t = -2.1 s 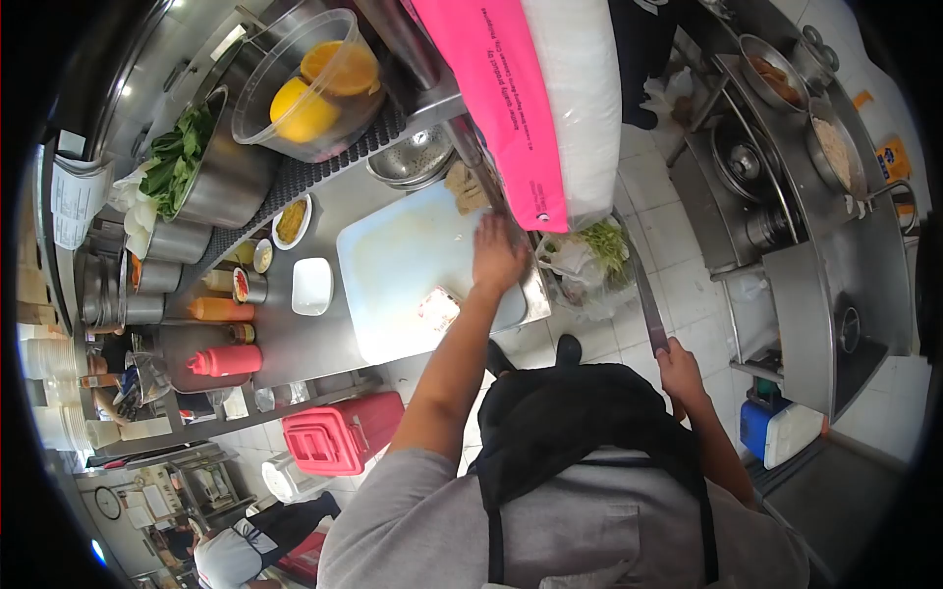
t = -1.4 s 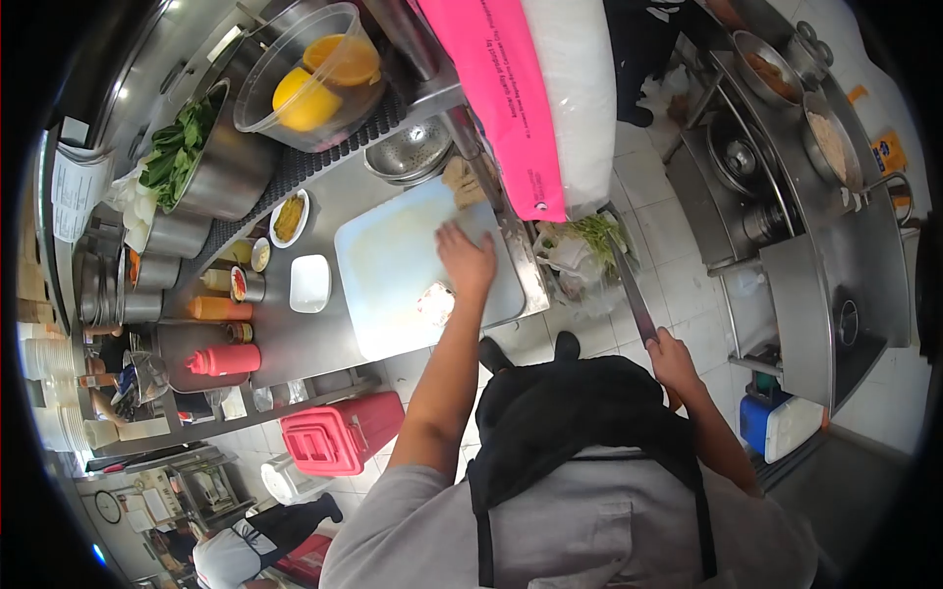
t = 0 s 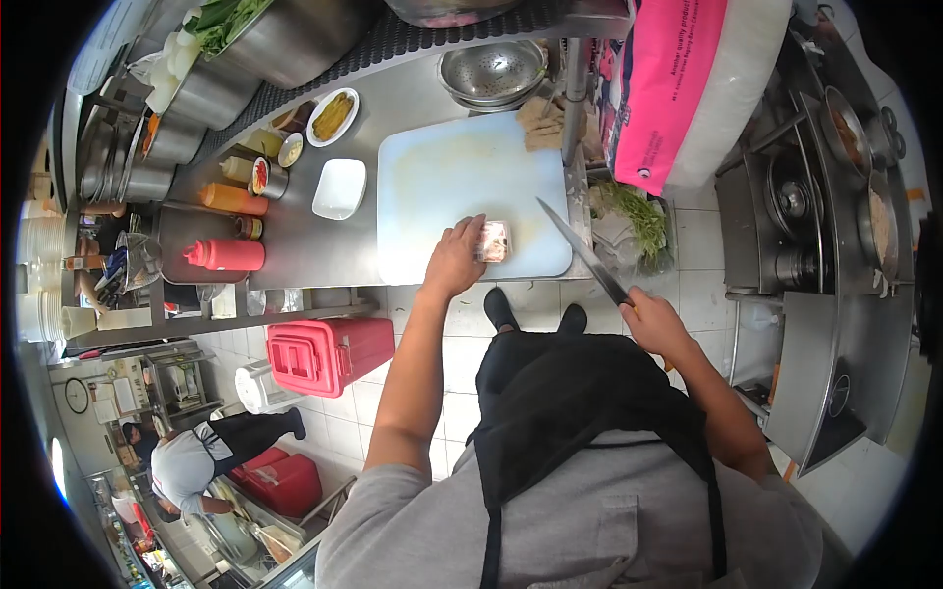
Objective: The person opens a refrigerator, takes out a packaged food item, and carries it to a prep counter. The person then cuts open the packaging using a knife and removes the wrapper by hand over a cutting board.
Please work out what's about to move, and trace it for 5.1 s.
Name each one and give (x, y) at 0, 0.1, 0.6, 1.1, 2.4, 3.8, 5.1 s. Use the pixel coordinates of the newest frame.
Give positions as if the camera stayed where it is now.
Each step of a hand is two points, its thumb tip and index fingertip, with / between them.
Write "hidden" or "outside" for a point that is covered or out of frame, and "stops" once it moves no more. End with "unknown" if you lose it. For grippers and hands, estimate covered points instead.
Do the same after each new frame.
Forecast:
chef's knife with orange handle: (598, 269) (583, 264) (529, 244) (520, 242) (544, 252) (551, 256) (482, 209)
small white food package with red printed label: (491, 241) (487, 241) (499, 240) (501, 240) (501, 236) (497, 231) (416, 253)
left hand: (482, 263)/(472, 213) (471, 255)/(461, 210) (487, 228)/(484, 220) (494, 233)/(492, 221) (493, 233)/(490, 220) (492, 232)/(490, 222) (439, 285)/(394, 215)
right hand: (625, 307)/(632, 305) (616, 302)/(624, 300) (583, 293)/(586, 289) (576, 295)/(580, 290) (581, 301)/(578, 295) (574, 295)/(572, 288) (502, 232)/(516, 207)

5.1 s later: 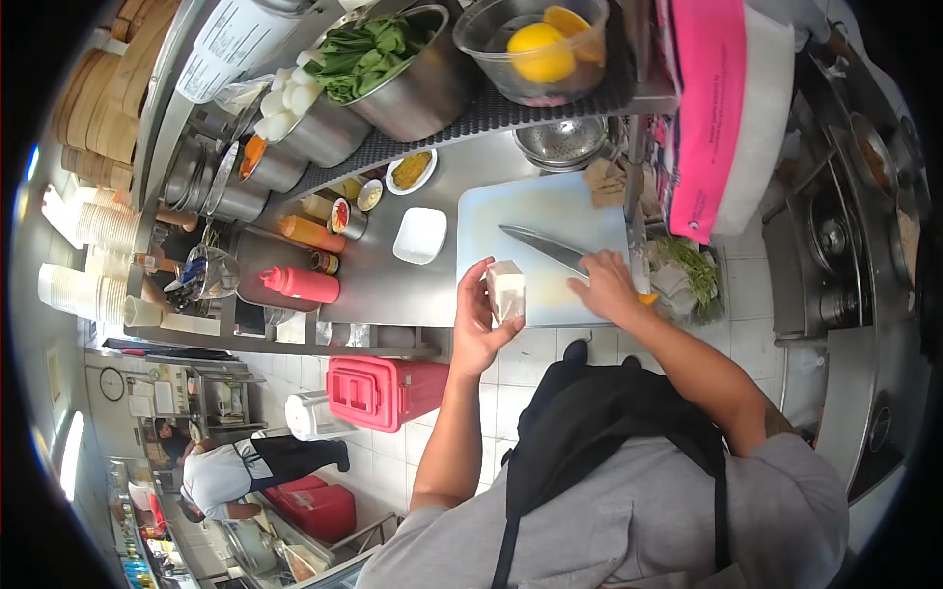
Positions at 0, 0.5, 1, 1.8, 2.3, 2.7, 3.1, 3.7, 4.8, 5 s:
chef's knife with orange handle: (566, 256) (452, 235) (452, 235) (452, 235) (452, 235) (452, 235) (452, 235) (513, 252) (548, 271) (537, 255)
small white food package with red printed label: (505, 293) (526, 257) (523, 283) (529, 274) (511, 276) (514, 279) (502, 291) (502, 276) (506, 259) (496, 249)
left hand: (525, 321)/(488, 260) (477, 251)/(475, 229) (519, 274)/(533, 272) (506, 263)/(534, 247) (510, 292)/(511, 245) (508, 286)/(514, 248) (478, 259)/(531, 270) (480, 249)/(516, 256) (488, 235)/(513, 246) (486, 231)/(517, 244)
right hand: (573, 281)/(586, 258) (530, 257)/(513, 241) (536, 303)/(540, 265) (544, 291)/(552, 272) (530, 291)/(529, 272) (519, 292)/(528, 284) (509, 311)/(515, 284) (579, 282)/(580, 266) (599, 310)/(607, 291) (588, 290)/(593, 268)

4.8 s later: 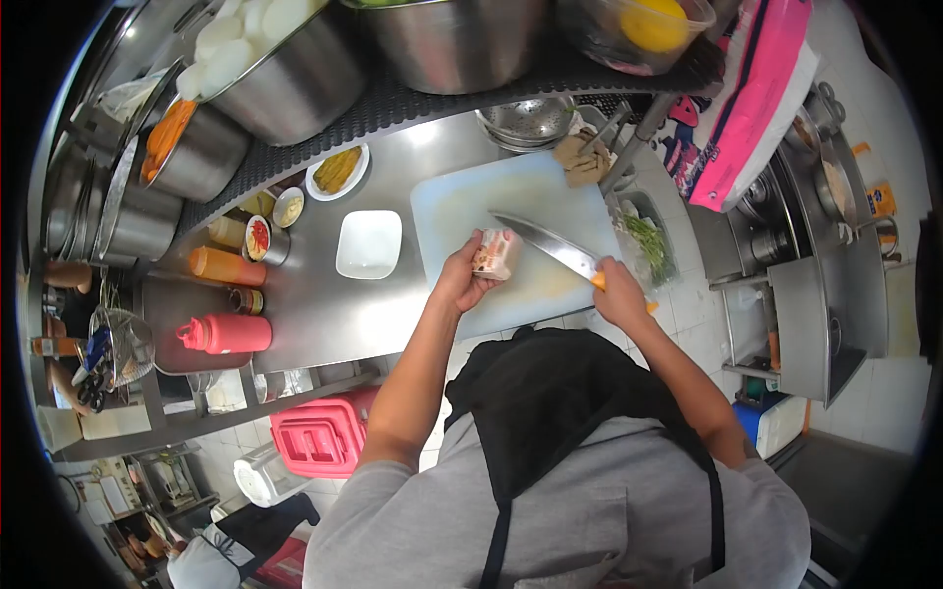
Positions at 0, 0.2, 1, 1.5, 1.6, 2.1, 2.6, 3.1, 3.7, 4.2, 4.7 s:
chef's knife with orange handle: (572, 258) (568, 242) (584, 271) (584, 271) (584, 271) (584, 271) (584, 271) (584, 271) (621, 264) (676, 359) (674, 377)
small white food package with red printed label: (497, 253) (500, 242) (508, 262) (502, 245) (503, 244) (502, 246) (498, 249) (506, 249) (510, 281) (527, 290) (527, 289)
left hand: (473, 229)/(500, 238) (486, 223)/(524, 233) (501, 248)/(541, 264) (476, 235)/(521, 239) (475, 235)/(521, 240) (485, 234)/(527, 239) (475, 237)/(508, 226) (501, 242)/(497, 236) (513, 300)/(495, 258) (536, 310)/(509, 270) (533, 312)/(512, 269)
right hand: (599, 290)/(603, 270) (590, 272)/(590, 248) (526, 249)/(511, 223) (527, 282)/(528, 248) (527, 285)/(530, 253) (526, 284)/(533, 269) (531, 277)/(538, 247) (562, 268)/(567, 253) (612, 284)/(613, 264) (652, 379)/(659, 365) (650, 377)/(656, 362)

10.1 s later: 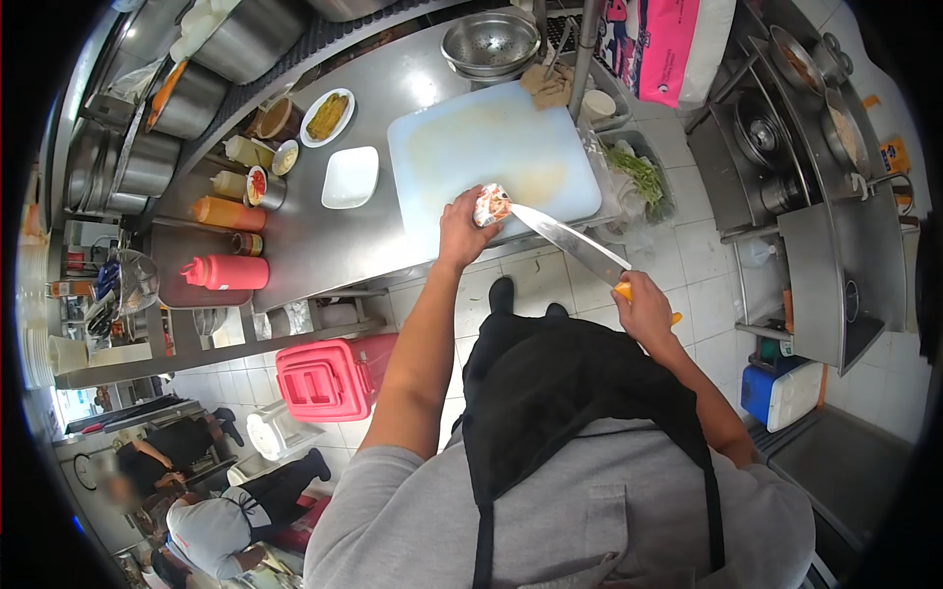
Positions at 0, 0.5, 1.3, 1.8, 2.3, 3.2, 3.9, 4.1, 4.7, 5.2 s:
chef's knife with orange handle: (591, 256) (590, 254) (592, 250) (590, 246) (591, 241) (621, 205) (608, 250) stops
left hand: (498, 228)/(479, 188) (498, 227)/(478, 188) (495, 228)/(480, 186) (493, 230)/(482, 188) (494, 230)/(482, 187) (494, 231)/(483, 188) (504, 209)/(489, 199) (509, 209)/(494, 199) (510, 204)/(497, 202) (509, 201)/(496, 201)
right hand: (617, 294)/(625, 278) (615, 293)/(623, 278) (619, 285)/(627, 268) (616, 280)/(623, 263) (617, 276)/(624, 259) (636, 253)/(645, 239) (629, 290)/(638, 278) stops

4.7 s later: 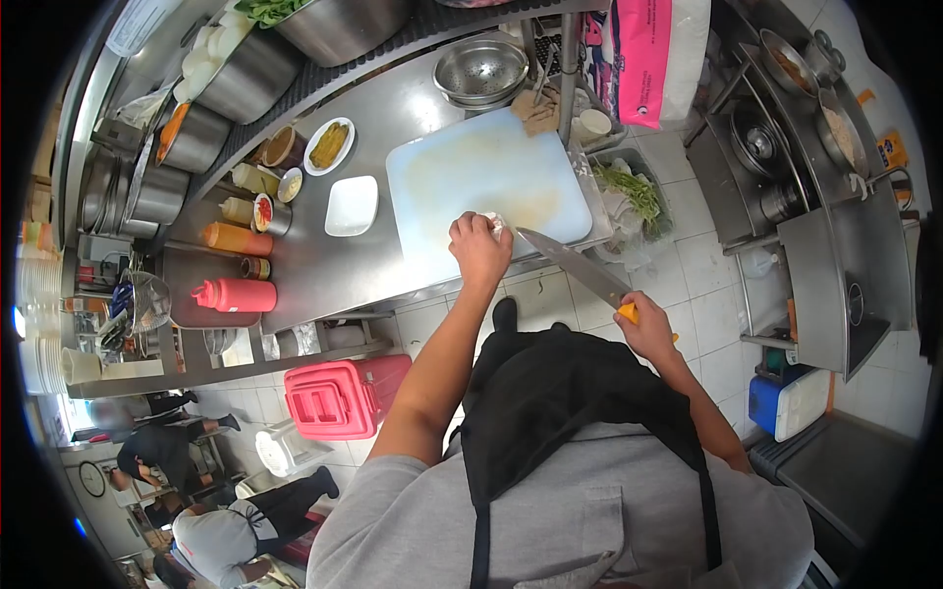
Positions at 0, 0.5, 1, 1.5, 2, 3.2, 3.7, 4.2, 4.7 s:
chef's knife with orange handle: (594, 275) (593, 275) (587, 267) (581, 266) (582, 260) (589, 265) (590, 270) (574, 261) (574, 261)
left hand: (501, 231)/(490, 229) (501, 228)/(489, 228) (493, 234)/(491, 240) (494, 237)/(491, 241) (493, 241)/(490, 241) (487, 236)/(485, 220) (480, 234)/(480, 223) (475, 222)/(478, 216) (471, 213)/(471, 214)
right hand: (618, 316)/(627, 302) (618, 316)/(626, 301) (617, 304)/(623, 289) (609, 302)/(615, 288) (612, 297)/(620, 283) (618, 302)/(625, 287) (618, 306)/(625, 291) (608, 299)/(614, 284) (604, 303)/(610, 287)

